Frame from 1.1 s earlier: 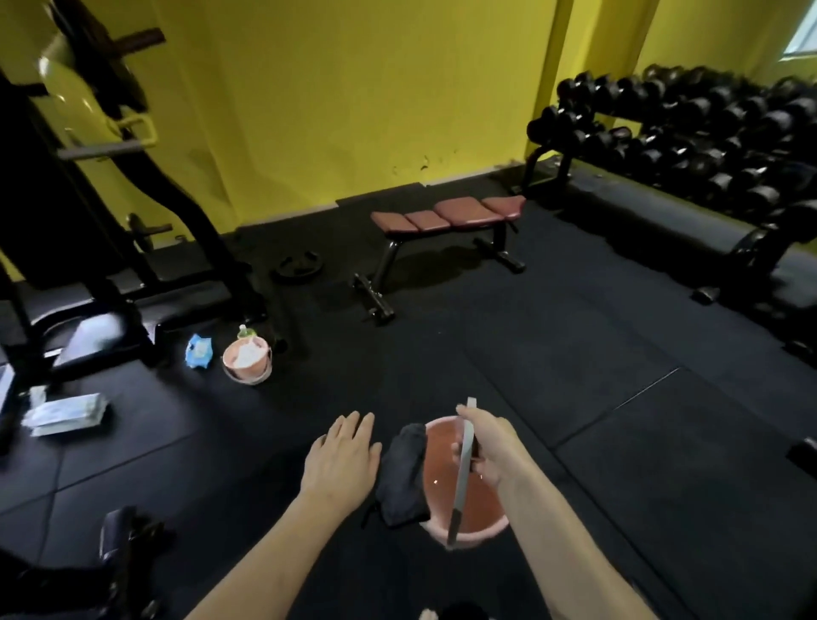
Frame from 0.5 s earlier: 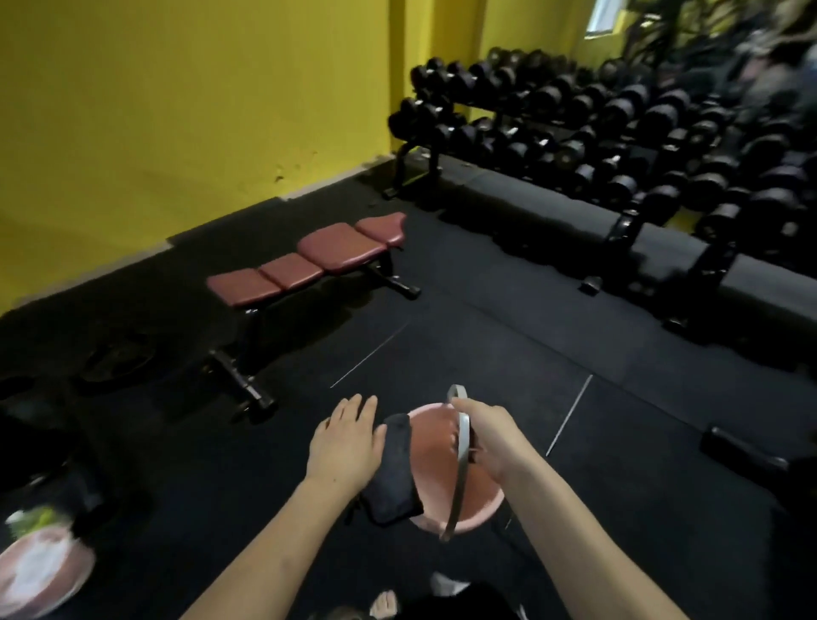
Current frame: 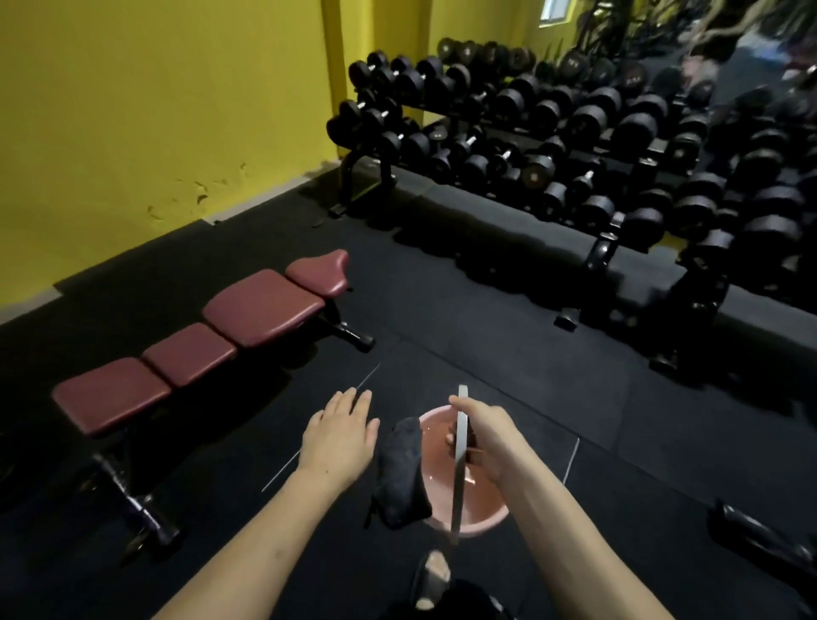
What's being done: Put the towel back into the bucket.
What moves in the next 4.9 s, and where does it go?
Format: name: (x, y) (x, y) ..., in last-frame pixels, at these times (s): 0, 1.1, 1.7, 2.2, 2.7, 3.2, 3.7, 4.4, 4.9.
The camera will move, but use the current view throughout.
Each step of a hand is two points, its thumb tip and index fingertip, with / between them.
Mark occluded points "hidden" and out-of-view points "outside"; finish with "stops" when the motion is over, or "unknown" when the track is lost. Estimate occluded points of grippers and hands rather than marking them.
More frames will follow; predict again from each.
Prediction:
pink bucket with grey handle: (456, 472) (428, 165) (372, 123) (313, 102) (271, 112) (252, 147) (254, 179) (258, 183) (245, 156)
dark grey towel: (401, 473) (408, 165) (358, 127) (302, 106) (261, 116) (242, 151) (245, 183) (249, 188) (237, 160)
left hand: (376, 415)/(364, 385) (392, 158)/(383, 156) (340, 127)/(331, 128) (288, 108)/(278, 110) (247, 111)/(237, 113) (240, 154)/(233, 156) (246, 182)/(238, 184) (245, 186)/(237, 187) (225, 157)/(216, 161)
right hand: (448, 398)/(447, 415) (422, 144)/(422, 152) (364, 109)/(365, 117) (304, 94)/(305, 100) (263, 104)/(266, 110) (250, 142)/(251, 145) (252, 173)/(254, 177) (254, 181)/(255, 183) (238, 154)/(235, 157)

